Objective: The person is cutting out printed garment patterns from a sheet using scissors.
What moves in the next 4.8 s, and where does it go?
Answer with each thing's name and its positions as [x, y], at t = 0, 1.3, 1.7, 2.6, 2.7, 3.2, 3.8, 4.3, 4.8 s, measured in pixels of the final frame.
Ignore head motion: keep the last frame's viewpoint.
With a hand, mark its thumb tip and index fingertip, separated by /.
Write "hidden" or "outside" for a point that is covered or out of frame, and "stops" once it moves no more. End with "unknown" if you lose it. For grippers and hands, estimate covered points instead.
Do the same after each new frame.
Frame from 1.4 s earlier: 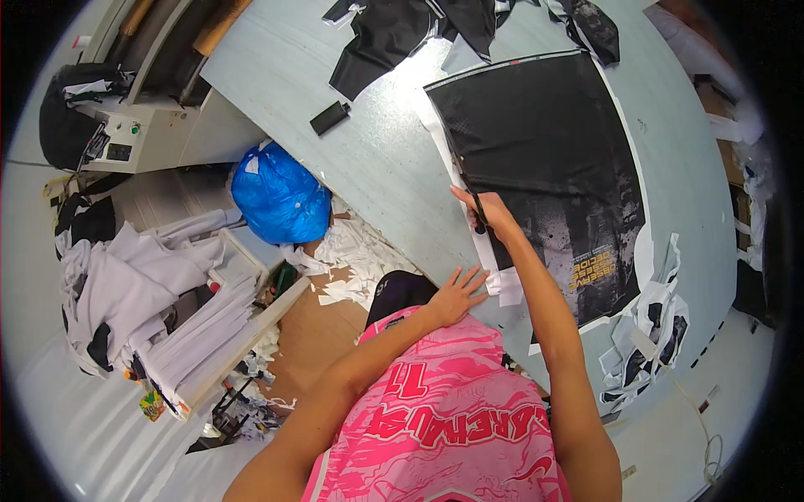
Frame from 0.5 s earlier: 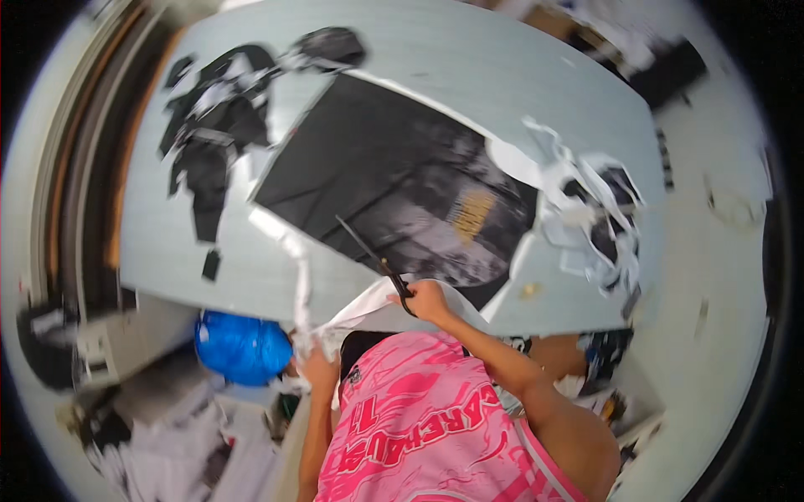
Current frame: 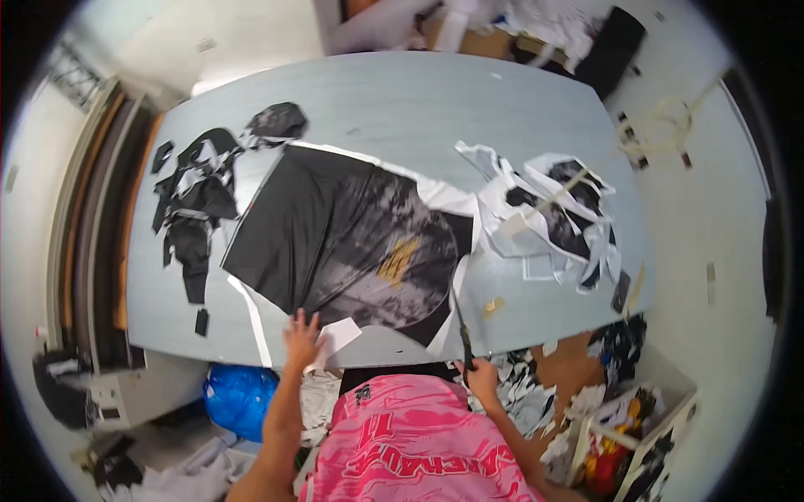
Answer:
large black scissors: [464, 331] [447, 384] [448, 383] [468, 387] [474, 376] [499, 376] [502, 374] [503, 373] [491, 375]
black printed shirt panel: [352, 245] [359, 209] [326, 206] [341, 235] [347, 232] [372, 229] [361, 231] [368, 231] [371, 250]
left hand: [326, 335]/[314, 313] [271, 228]/[270, 202] [358, 298]/[351, 270] [409, 354]/[416, 333] [419, 337]/[421, 314] [424, 317]/[420, 310] [419, 313]/[416, 310] [417, 294]/[412, 283] [432, 365]/[429, 358]
right hand: [456, 364]/[469, 369] [427, 419]/[434, 429] [429, 405]/[435, 420] [451, 407]/[456, 422] [459, 399]/[466, 410] [485, 398]/[492, 407] [490, 392]/[494, 402] [489, 398]/[494, 406] [492, 404]/[500, 407]

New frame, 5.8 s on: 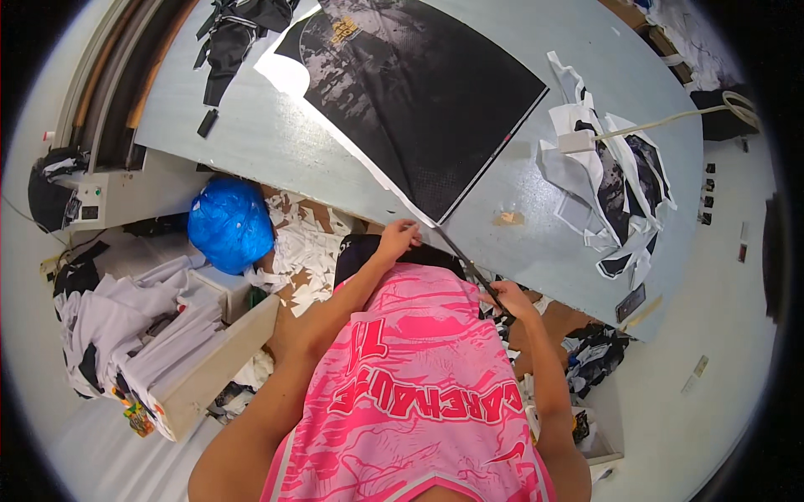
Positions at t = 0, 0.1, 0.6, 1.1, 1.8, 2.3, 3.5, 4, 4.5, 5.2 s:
large black scissors: [470, 266] [467, 268] [487, 271] [523, 141] [541, 158] [475, 279] [468, 260] [458, 252] [453, 246] [428, 219]
black printed shirt panel: [412, 94] [412, 94] [412, 95] [411, 91] [418, 95] [418, 95] [428, 111] stops
narrow white fabric strip: [364, 161] [364, 161] [364, 161] [364, 161] [364, 161] [364, 161] [372, 178] [369, 178] [370, 178] [363, 173]
left hand: [417, 225]/[418, 226] [414, 225]/[416, 225] [444, 233]/[446, 210] [438, 254]/[442, 220] [430, 277]/[443, 248] [418, 243]/[418, 243] [434, 231]/[437, 235] [435, 232]/[438, 237] stops
right hand: [479, 296]/[490, 303] [480, 298]/[491, 304] [496, 306]/[501, 314] [509, 154]/[511, 170] [525, 164]/[525, 181] [490, 304]/[492, 317] [477, 288]/[491, 292] [461, 276]/[474, 282] [452, 262]/[465, 269] [433, 242]/[447, 252]

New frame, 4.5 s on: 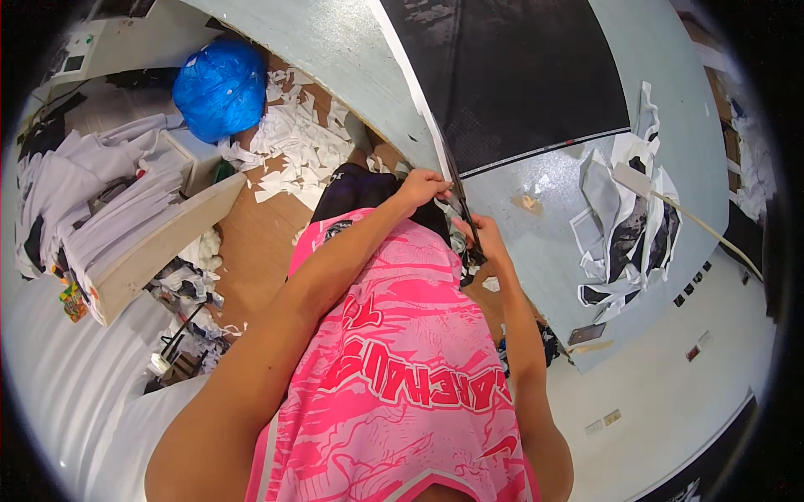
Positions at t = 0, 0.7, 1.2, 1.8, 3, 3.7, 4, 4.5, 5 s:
large black scissors: [462, 203] [450, 164] [442, 141] [429, 112] [410, 60] [395, 32] [412, 89] [490, 112] [514, 183]
black printed shirt panel: [502, 63] [499, 58] [497, 52] [495, 47] [497, 31] [493, 21] [495, 30] stops
narrow white fabric strip: [417, 95] [410, 86] [403, 73] [401, 66] [402, 75] [383, 45] [375, 45] [368, 71] [316, 74]
left hand: [449, 184]/[450, 189] [447, 185]/[447, 189] [445, 189]/[452, 190] [449, 193]/[448, 195] [452, 197]/[446, 203] [447, 196]/[443, 201] [404, 161]/[403, 167] [268, 115]/[268, 118] [242, 196]/[240, 204]
right hand: [454, 220]/[463, 233] [445, 191]/[454, 207] [434, 163]/[445, 181] [415, 131]/[435, 154] [399, 82]/[420, 101] [380, 48]/[403, 66] [401, 118]/[428, 135] [455, 143]/[466, 153] [492, 209]/[503, 213]

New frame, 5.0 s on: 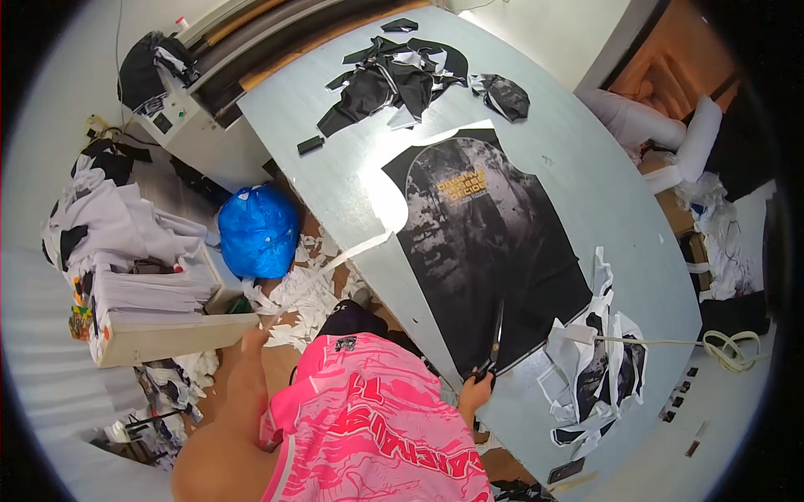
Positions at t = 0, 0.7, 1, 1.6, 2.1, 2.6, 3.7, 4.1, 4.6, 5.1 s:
large black scissors: [494, 348] [395, 327] [378, 310] [377, 280] [381, 286] [399, 286] [431, 260] [426, 244] [420, 227] [408, 216]
black printed shirt panel: [486, 248] [473, 242] [470, 230] stops
wide curved white fabric offcut: [388, 203] [381, 217] stops
left hand: [268, 333]/[263, 339] [374, 224]/[372, 196] [373, 223]/[365, 194] [373, 223]/[366, 194] [373, 223]/[367, 194] [394, 234]/[378, 201] unknown
right hand: [476, 369]/[485, 372] [380, 347]/[379, 363] [363, 320]/[355, 333] [353, 290]/[347, 302] [359, 297]/[355, 314] [383, 306]/[383, 321] [434, 283]/[448, 291] [430, 268]/[445, 275] [427, 249]/[442, 257] [412, 236]/[428, 245]

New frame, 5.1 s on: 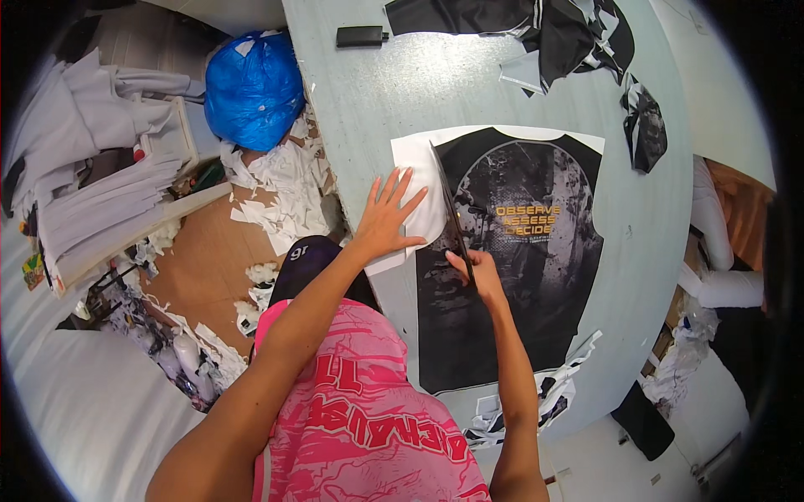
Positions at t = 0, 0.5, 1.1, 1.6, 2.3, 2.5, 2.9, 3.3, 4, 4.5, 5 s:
large black scissors: [455, 220] [436, 182] [468, 347] [341, 269] [360, 219] [364, 218] [374, 212] [377, 211] [372, 211] [392, 201] [404, 190]
wide curved white fabric offcut: [418, 191] [398, 184] hidden hidden hidden hidden hidden hidden hidden hidden hidden
small white triangular fabric scrap: hidden hidden [444, 156] [444, 156] [439, 164] [436, 164] [429, 169] stops
left hand: [425, 243]/[428, 190] [410, 225]/[401, 177] [394, 207]/[430, 185] [390, 157]/[386, 155] [417, 177]/[409, 179] [413, 178]/[410, 180] [411, 174]/[393, 165] [406, 174]/[388, 159] [405, 172]/[391, 162] stops
right hand: [447, 255]/[458, 271] [427, 231]/[439, 244] [443, 338]/[437, 350] [313, 288]/[295, 286] [327, 233]/[311, 243] [328, 233]/[314, 244] [339, 224]/[324, 238] [336, 227]/[322, 244] [331, 221]/[318, 243] [352, 207]/[337, 232] [369, 191]/[351, 215]

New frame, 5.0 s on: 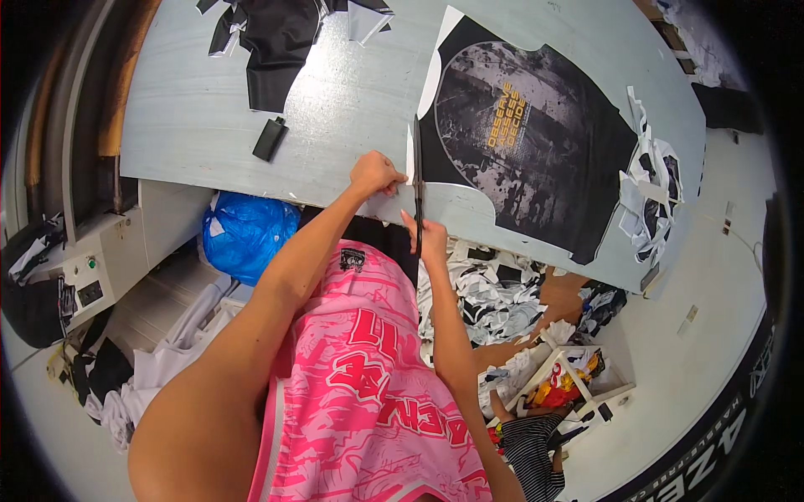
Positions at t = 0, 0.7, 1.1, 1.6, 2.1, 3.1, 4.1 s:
large black scissors: [418, 188] [451, 305] [409, 241] [415, 218] [425, 209] [444, 204] [454, 186]
small white triangular fabric scrap: [410, 159] [397, 168] [399, 170] [397, 146] [397, 146] [397, 146] hidden
left hand: [404, 178]/[392, 185] [509, 207]/[518, 191] [412, 159]/[409, 157] [441, 164]/[439, 168] [440, 164]/[438, 169] [436, 168]/[434, 172] [427, 160]/[438, 140]
right hand: [403, 215]/[412, 238] [426, 323]/[423, 336] [390, 269]/[386, 283] [394, 237]/[386, 254] [400, 233]/[400, 249] [429, 227]/[434, 245] [446, 216]/[455, 232]

